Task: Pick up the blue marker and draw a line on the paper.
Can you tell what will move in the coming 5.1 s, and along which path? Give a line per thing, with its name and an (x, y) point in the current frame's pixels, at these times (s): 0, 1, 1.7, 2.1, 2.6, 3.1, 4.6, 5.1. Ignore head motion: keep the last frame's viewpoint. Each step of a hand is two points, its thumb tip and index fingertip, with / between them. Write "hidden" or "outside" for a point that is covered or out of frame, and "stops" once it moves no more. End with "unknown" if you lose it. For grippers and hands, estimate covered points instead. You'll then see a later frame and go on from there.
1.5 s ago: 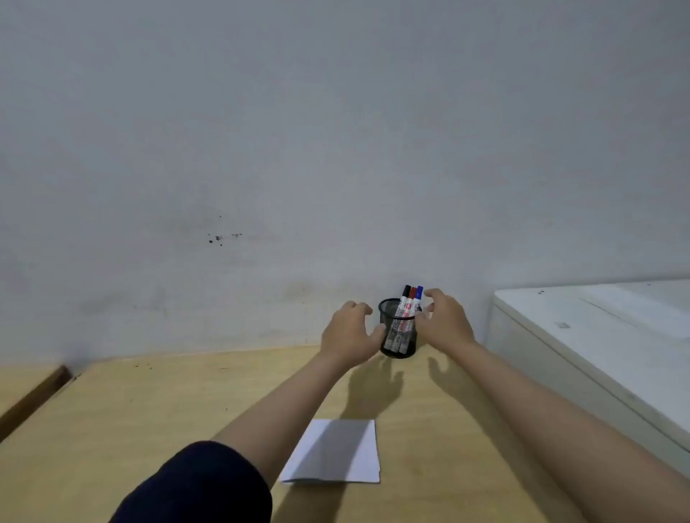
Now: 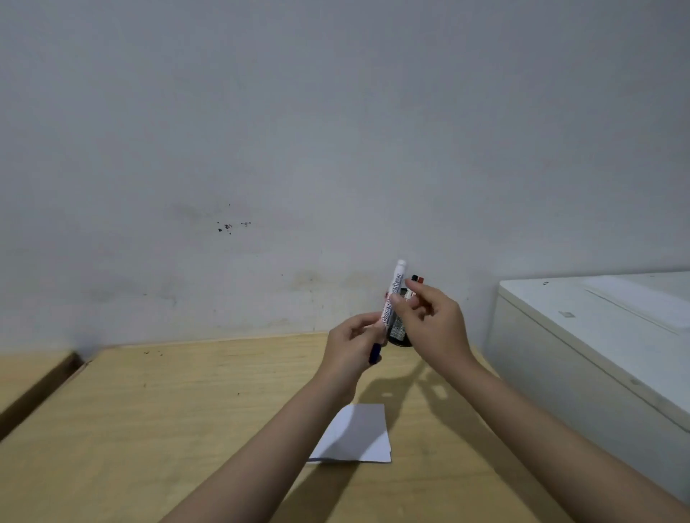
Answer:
blue marker: (390, 304) (410, 300) (386, 341) (350, 373) (340, 382) (338, 391) (394, 370) (398, 371)
blue marker cap: (375, 354) (349, 341) (320, 383) (320, 383) (320, 383) (320, 383) (322, 371) (347, 367)
left hand: (384, 325)/(391, 319) (346, 346)/(353, 348) (313, 378)/(310, 358) (306, 433)/(301, 434) (303, 443)/(302, 437) (303, 443)/(302, 437) (330, 374)/(331, 371) (341, 370)/(345, 362)
right hand: (392, 296)/(395, 291) (389, 292)/(387, 313) (356, 344)/(361, 354) (317, 357)/(322, 374) (306, 383)/(318, 400) (305, 388)/(313, 402) (367, 365)/(360, 361) (367, 369)/(367, 369)

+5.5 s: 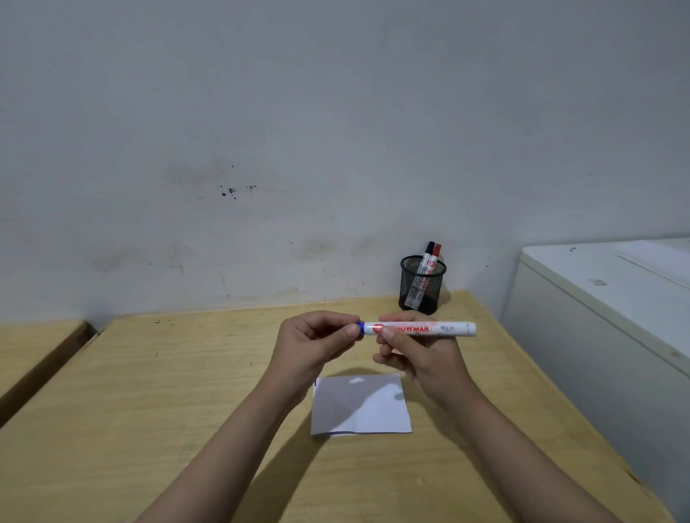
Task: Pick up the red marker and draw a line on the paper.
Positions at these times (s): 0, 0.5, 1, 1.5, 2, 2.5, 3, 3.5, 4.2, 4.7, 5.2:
blue marker: (416, 329) (415, 307) (453, 237) (434, 271) stops
red marker: (427, 276) (427, 276) (427, 276) (427, 276) (421, 265) (403, 303) (431, 335) (444, 315) (407, 344) (361, 358) (361, 364)
blue marker cap: (360, 328) (387, 282) (474, 208) (444, 250) (437, 248) stops
red marker cap: (437, 250) (437, 250) (437, 250) (437, 250) (430, 238) (386, 357) (370, 377) (327, 345) (322, 356) stops
left hand: (356, 330)/(360, 321) (397, 284)/(391, 269) (423, 262)/(410, 259) (425, 263)/(411, 260) (403, 250)/(410, 273) (402, 322)/(411, 318) (382, 383)/(386, 370) (320, 344)/(332, 335) (315, 360)/(314, 345) (324, 415)/(316, 395) (321, 413)/(320, 397)
right hand: (381, 332)/(378, 323) (399, 309)/(396, 285) (454, 217)/(477, 203) (427, 252)/(442, 241) (422, 247)/(430, 237) (405, 314)/(415, 287) (395, 344)/(398, 362) (415, 312)/(412, 323) (364, 337)/(372, 345) (322, 349)/(335, 369) (324, 358)/(337, 376)

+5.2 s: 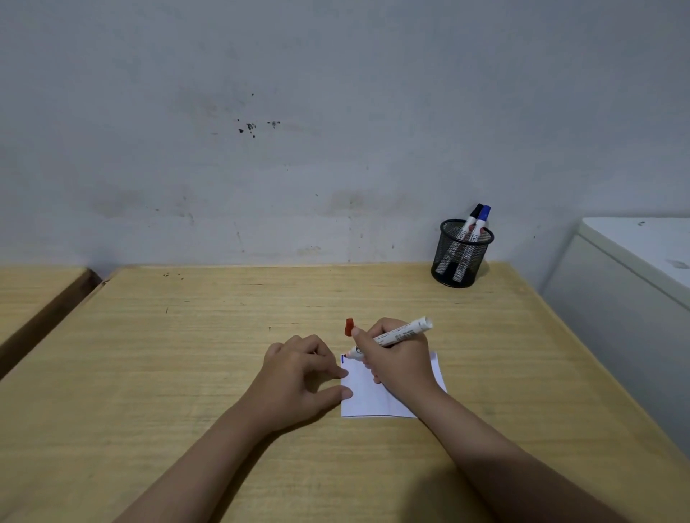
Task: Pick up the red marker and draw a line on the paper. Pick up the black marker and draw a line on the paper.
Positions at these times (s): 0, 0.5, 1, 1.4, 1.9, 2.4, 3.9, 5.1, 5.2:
red marker: (390, 338) (390, 338) (418, 328) (431, 321) (425, 325) (424, 322) (481, 237) (477, 241) (477, 241)
black marker: (460, 237) (460, 237) (460, 237) (460, 237) (460, 237) (460, 237) (460, 237) (415, 280) (428, 303)
red marker cap: (349, 327) (349, 327) (349, 327) (354, 306) (363, 308) (368, 309) (494, 215) stops
black marker cap: (477, 210) (477, 210) (477, 210) (477, 210) (477, 210) (477, 210) (477, 210) (405, 330) (409, 366)
left hand: (353, 393)/(349, 373) (353, 392)/(349, 373) (346, 338)/(346, 334) (351, 308)/(354, 297) (360, 307)/(364, 295) (366, 311)/(368, 302) (476, 230)/(465, 227) (420, 297)/(434, 300) (424, 333)/(442, 338)
right hand: (354, 331)/(368, 352) (356, 338)/(369, 354) (383, 303)/(382, 319) (397, 306)/(394, 306) (389, 311)/(388, 308) (385, 315)/(380, 302) (486, 217)/(499, 201) (472, 303)/(480, 271) (456, 317)/(462, 291)

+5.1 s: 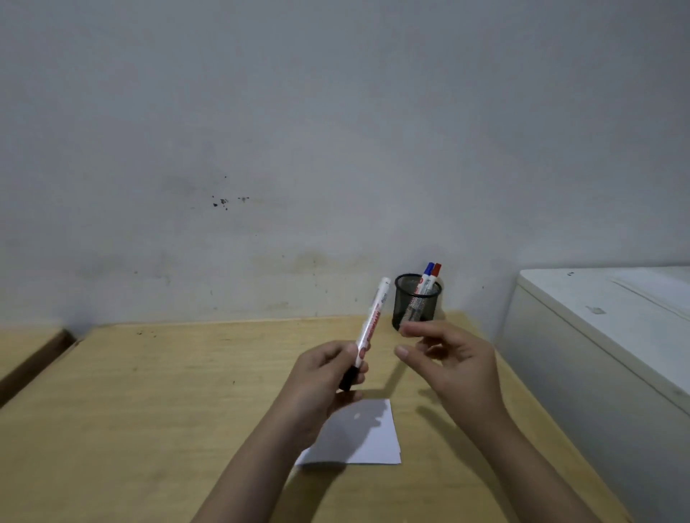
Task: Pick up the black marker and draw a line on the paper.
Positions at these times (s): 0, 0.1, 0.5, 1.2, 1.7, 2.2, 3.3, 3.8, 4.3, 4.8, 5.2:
black marker: (368, 331) (378, 352) (399, 364) (424, 357) (419, 379) (353, 385) (365, 383) (377, 377) (384, 362) (396, 362) (392, 358)
black marker cap: (348, 378) (349, 414) (335, 422) (296, 369) (299, 375) (299, 375) (299, 375) (301, 375) (310, 351) (319, 357) (320, 359)
left hand: (356, 348)/(370, 350) (357, 380)/(374, 384) (349, 432)/(339, 419) (295, 370)/(302, 363) (298, 367)/(293, 366) (307, 441)/(300, 427) (307, 436)/(300, 429) (302, 372)/(312, 359) (304, 355)/(309, 351) (314, 358)/(320, 351) (315, 361)/(320, 351)
right hand: (398, 351)/(401, 323) (384, 364)/(389, 341) (360, 378)/(359, 393) (386, 360)/(384, 372) (367, 362)/(378, 375) (306, 374)/(321, 394) (320, 373)/(330, 391) (329, 355)/(339, 362) (347, 346)/(348, 349) (354, 352)/(354, 357) (341, 364)/(336, 353)

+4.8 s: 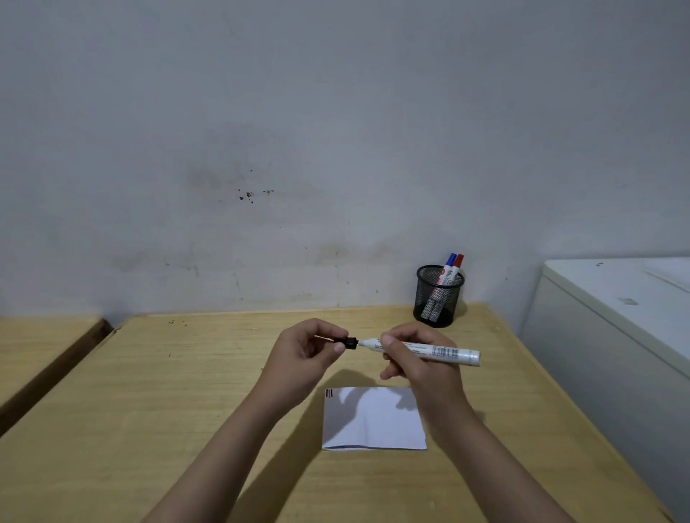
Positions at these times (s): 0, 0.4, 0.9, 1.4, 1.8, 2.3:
black marker: (420, 350) (419, 349) (410, 326) (425, 313) (484, 236) (455, 279)
black marker cap: (348, 343) (353, 343) (352, 320) (407, 288) (509, 196) (465, 260)
left hand: (343, 345)/(348, 337) (345, 346)/(350, 336) (345, 318)/(353, 310) (404, 274)/(400, 268) (432, 272)/(420, 263) (445, 278)/(426, 269)
right hand: (382, 339)/(383, 344) (373, 348)/(367, 338) (375, 306)/(356, 331) (413, 312)/(415, 294) (494, 216)/(510, 189) (454, 271)/(465, 257)

